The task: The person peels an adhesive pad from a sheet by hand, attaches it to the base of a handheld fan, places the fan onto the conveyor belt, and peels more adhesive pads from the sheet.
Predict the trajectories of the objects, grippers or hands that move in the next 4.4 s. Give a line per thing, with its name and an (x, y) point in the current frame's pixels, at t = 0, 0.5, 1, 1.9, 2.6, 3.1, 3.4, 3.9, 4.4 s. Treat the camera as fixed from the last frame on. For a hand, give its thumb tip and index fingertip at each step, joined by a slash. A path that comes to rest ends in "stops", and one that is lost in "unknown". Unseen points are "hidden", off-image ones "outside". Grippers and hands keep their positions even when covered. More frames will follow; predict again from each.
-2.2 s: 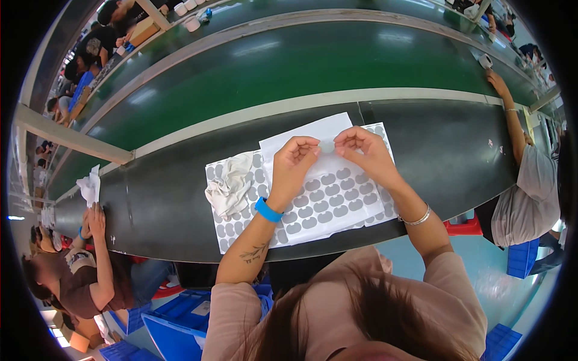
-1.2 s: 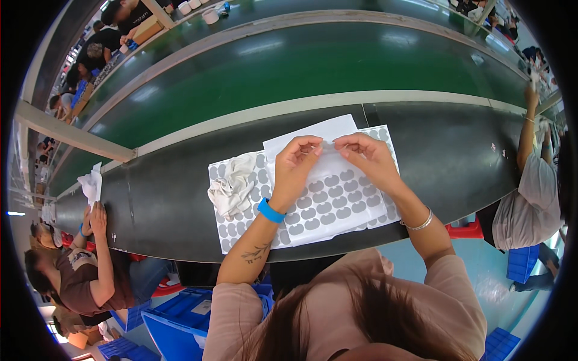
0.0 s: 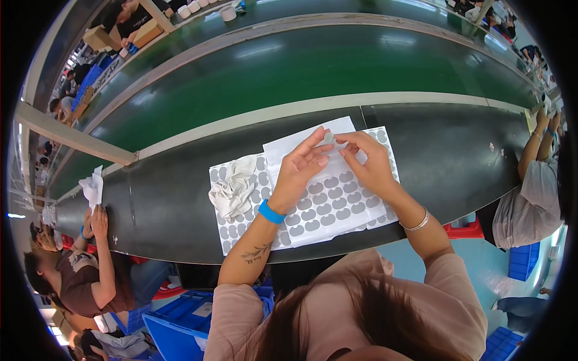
small gray adhesive pad: (329, 138) (335, 140) (338, 144) (333, 156) stops
left hand: (326, 163)/(323, 129) (327, 163)/(327, 133) (331, 169)/(334, 140) (330, 163)/(329, 140) (323, 155)/(328, 148) (321, 154)/(326, 149) unknown
right hand: (344, 153)/(338, 137) (347, 148)/(347, 141) (348, 146)/(348, 140) (342, 156)/(340, 147) (344, 152)/(342, 145) (343, 158)/(340, 142) (341, 159)/(340, 144) (340, 159)/(343, 146) (337, 162)/(340, 153)

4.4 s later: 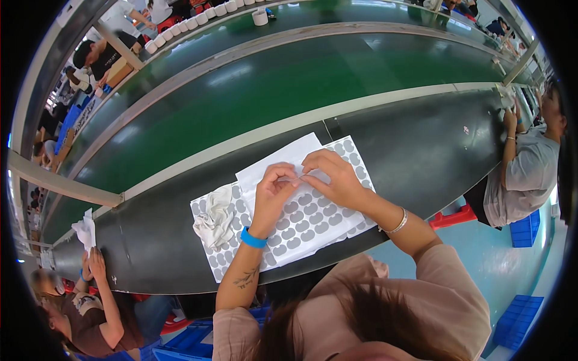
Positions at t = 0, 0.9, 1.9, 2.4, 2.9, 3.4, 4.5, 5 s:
left hand: (295, 181)/(294, 174) (292, 183)/(282, 155) (303, 189)/(297, 161) (300, 183)/(298, 165) (302, 186)/(299, 168) (302, 183)/(297, 168) (299, 183)/(293, 172) (297, 186)/(295, 175)
right hand: (306, 179)/(307, 170) (304, 182)/(301, 169) (308, 175)/(311, 164) (309, 178)/(305, 155) (314, 180)/(306, 151) (315, 172)/(310, 145) (309, 179)/(303, 174) (304, 182)/(296, 170)

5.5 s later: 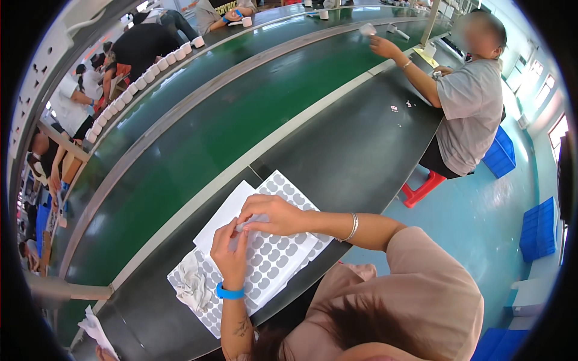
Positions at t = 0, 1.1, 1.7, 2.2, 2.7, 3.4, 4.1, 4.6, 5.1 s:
small gray adhesive pad: (240, 227) (238, 224) (239, 223) (241, 225) (244, 223) (240, 219) (244, 216) (247, 204) (256, 184)
left hand: (244, 231)/(237, 220) (241, 231)/(232, 219) (241, 232)/(233, 220) (237, 230)/(234, 222) (240, 229)/(237, 222) (242, 230)/(234, 213) (239, 228)/(230, 214) (238, 225)/(234, 217) (204, 239)/(192, 226)
right hand: (248, 229)/(243, 223) (247, 224)/(241, 217) (247, 224)/(242, 215) (249, 224)/(245, 218) (250, 218)/(247, 213) (251, 217)/(248, 213) (254, 211)/(251, 208) (254, 201)/(254, 196) (263, 180)/(261, 173)

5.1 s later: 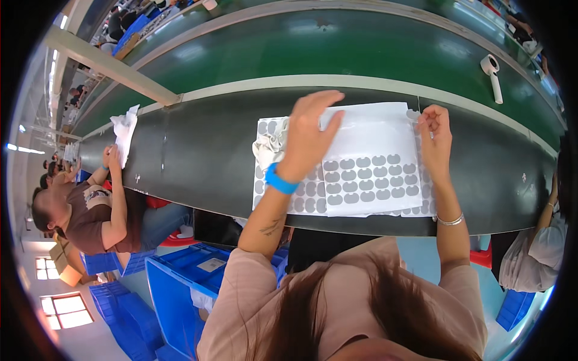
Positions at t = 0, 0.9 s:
left hand: (341, 115)/(340, 96) (268, 151)/(262, 127)

